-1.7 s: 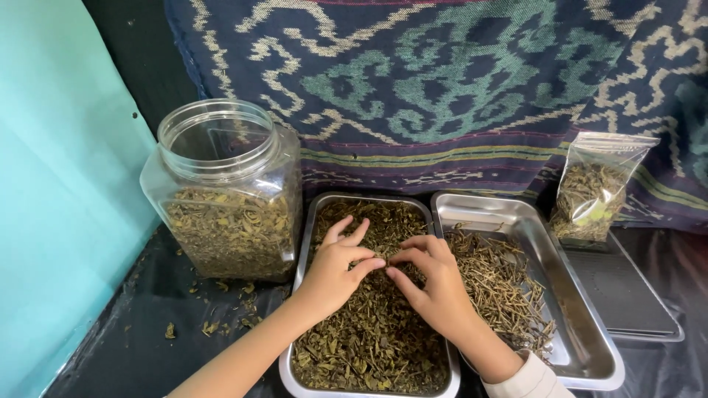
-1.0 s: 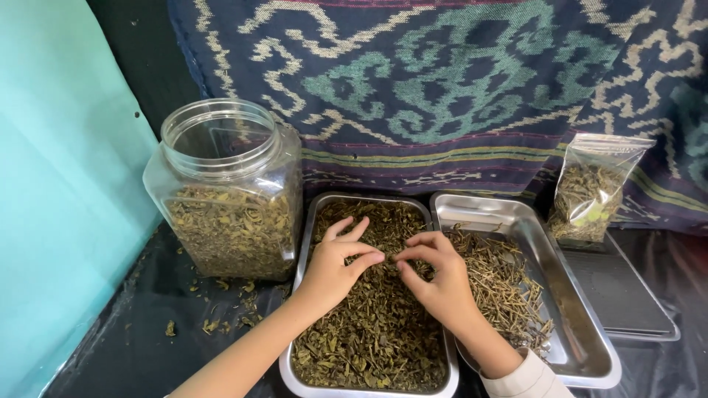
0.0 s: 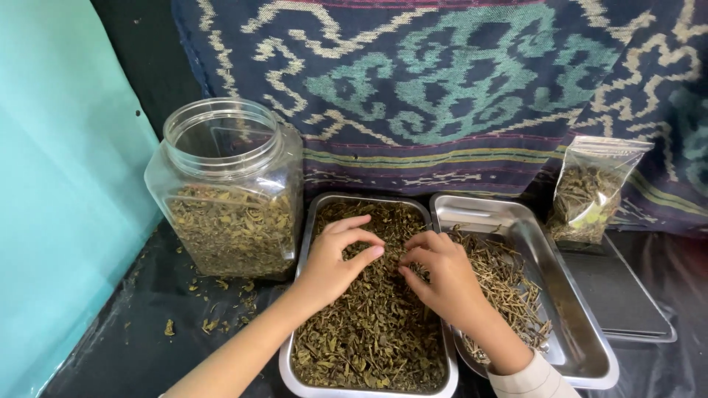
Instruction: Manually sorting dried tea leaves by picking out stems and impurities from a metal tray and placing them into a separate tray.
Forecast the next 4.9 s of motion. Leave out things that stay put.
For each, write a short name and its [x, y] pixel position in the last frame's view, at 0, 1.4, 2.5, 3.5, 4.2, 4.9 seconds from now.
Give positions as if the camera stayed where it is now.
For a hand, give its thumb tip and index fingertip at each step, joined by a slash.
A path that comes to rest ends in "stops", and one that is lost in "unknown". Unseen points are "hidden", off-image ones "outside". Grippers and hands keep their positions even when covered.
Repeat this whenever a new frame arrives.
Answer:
left hand: [382, 250]/[384, 245] [370, 270]/[369, 278] [383, 269]/[371, 267] [348, 290]/[340, 292] [327, 284]/[325, 292] [335, 320]/[321, 308]
right hand: [402, 271]/[401, 264] [406, 278]/[407, 272] [395, 277]/[392, 262] [457, 271]/[461, 263] [366, 304]/[365, 296] [433, 265]/[431, 261]

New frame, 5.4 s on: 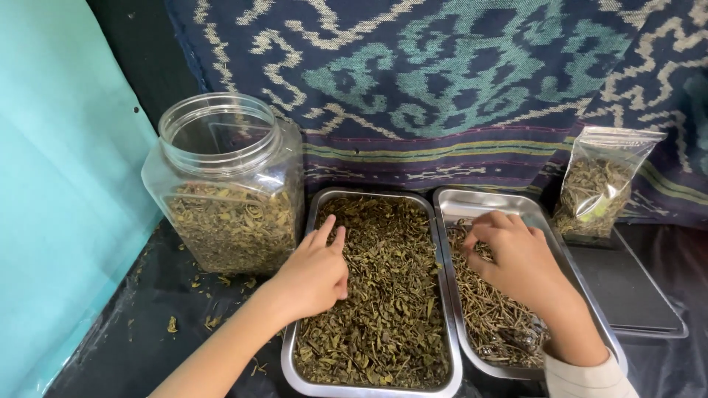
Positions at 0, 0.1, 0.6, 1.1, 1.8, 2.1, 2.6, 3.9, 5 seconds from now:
left hand: [344, 299]/[334, 301] [350, 290]/[343, 292] [384, 278]/[377, 280] [372, 271]/[375, 257] [348, 281]/[349, 289] [350, 307]/[333, 309] [375, 279]/[371, 284] [363, 261]/[358, 239] [390, 253]/[387, 251]
right hand: [468, 258]/[471, 256] [476, 267]/[481, 265] [402, 282]/[396, 261] [445, 266]/[438, 258] [443, 282]/[431, 264] [405, 289]/[397, 270] [395, 287]/[389, 269] [479, 273]/[482, 253] [428, 255]/[428, 244]

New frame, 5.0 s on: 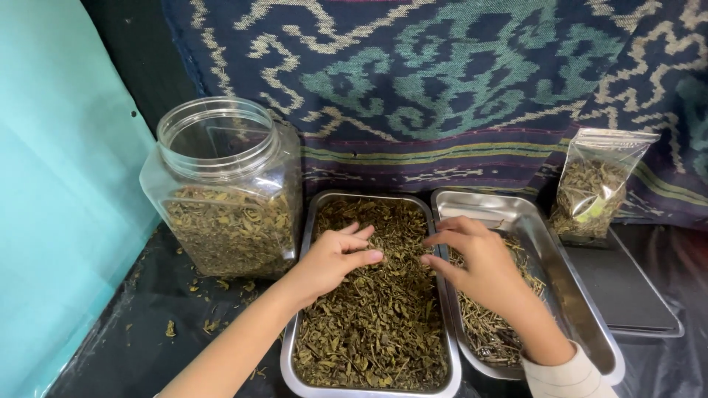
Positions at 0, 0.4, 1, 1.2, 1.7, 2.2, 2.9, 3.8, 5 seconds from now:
clump of dried tea leaves: hidden [386, 247] [389, 245] [389, 244] [369, 227] [281, 110] hidden hidden hidden
left hand: [388, 254]/[385, 252] [394, 253]/[404, 257] [395, 252]/[404, 245] [395, 250]/[401, 238] [372, 234]/[368, 232] [289, 122]/[293, 143] [250, 127]/[238, 147] [345, 191]/[339, 187] [383, 288]/[380, 276]
right hand: [426, 256]/[425, 245] [384, 279]/[393, 261] [386, 272]/[383, 266] [386, 272]/[383, 266] [472, 266]/[479, 260] [491, 268]/[492, 273] [482, 273]/[486, 275] [465, 270]/[476, 275] [401, 274]/[394, 254]

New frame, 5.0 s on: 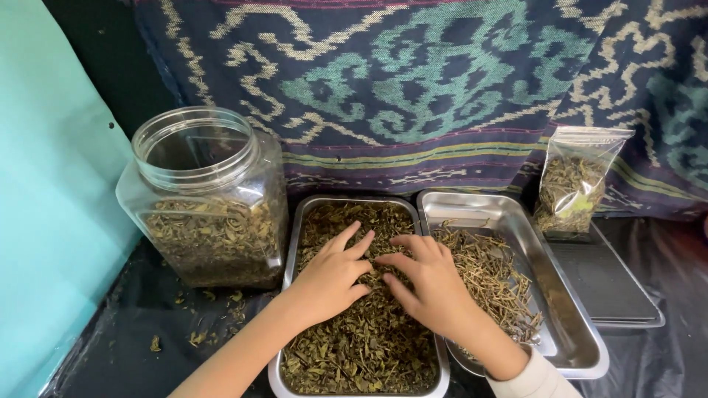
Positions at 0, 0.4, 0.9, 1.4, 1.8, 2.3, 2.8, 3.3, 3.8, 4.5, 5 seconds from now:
left hand: [368, 292]/[366, 281] [363, 291]/[366, 272] [351, 291]/[349, 279] [364, 297]/[362, 305] [375, 293]/[370, 294] [376, 282]/[376, 265] [373, 273]/[372, 262] [370, 271]/[372, 265] [370, 277]/[369, 273] [320, 245]/[329, 234] [327, 259]/[320, 261]
right hand: [385, 278]/[378, 258] [395, 269]/[389, 260] [479, 275]/[477, 277] [407, 282]/[403, 266] [385, 290]/[386, 286] [479, 261]/[474, 255] [385, 274]/[377, 257] [392, 269]/[394, 264] [386, 275]/[388, 268] [450, 251]/[450, 250] [465, 262]/[475, 266]

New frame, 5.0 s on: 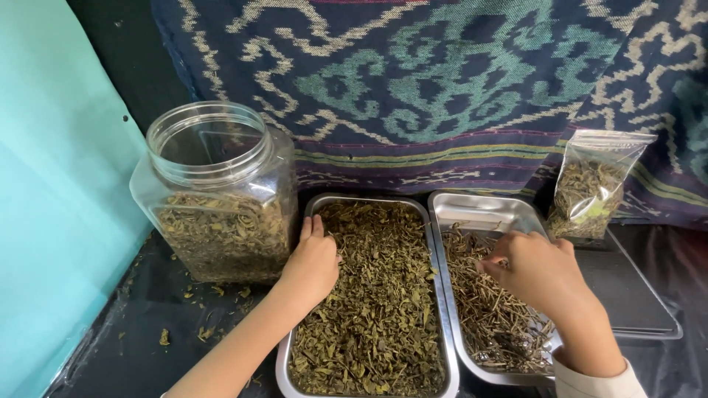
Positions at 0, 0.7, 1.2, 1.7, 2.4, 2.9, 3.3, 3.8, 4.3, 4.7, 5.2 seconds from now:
left hand: [337, 258]/[330, 260] [384, 273]/[387, 275] [343, 271]/[361, 247] [363, 286]/[363, 285] [369, 283]/[365, 278] [381, 286]/[373, 291] [386, 271]/[377, 275] [359, 273]/[354, 275] [366, 271]/[361, 278] [390, 271]/[394, 269] [379, 264]/[387, 255]
right hand: [479, 266]/[489, 270] [408, 278]/[399, 253] [392, 283]/[380, 268] [390, 283]/[382, 272] [397, 283]/[400, 277] [396, 276]/[394, 276] [397, 280]/[396, 275] [504, 265]/[509, 281] [471, 266]/[478, 270] [407, 277]/[402, 257] [410, 277]/[414, 269]

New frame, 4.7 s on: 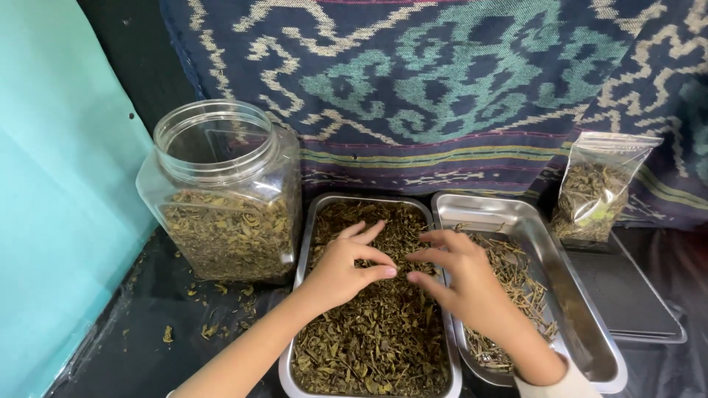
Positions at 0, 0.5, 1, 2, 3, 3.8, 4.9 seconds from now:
left hand: [394, 271]/[398, 270] [383, 264]/[391, 255] [363, 277]/[366, 269] [398, 279]/[395, 284] [370, 270]/[372, 261] [392, 276]/[389, 275] [338, 256]/[348, 253]
right hand: [411, 277]/[406, 258] [414, 278]/[417, 270] [497, 286]/[501, 277] [404, 281]/[402, 264] [493, 276]/[489, 286] [397, 282]/[401, 272] [472, 269]/[490, 264]

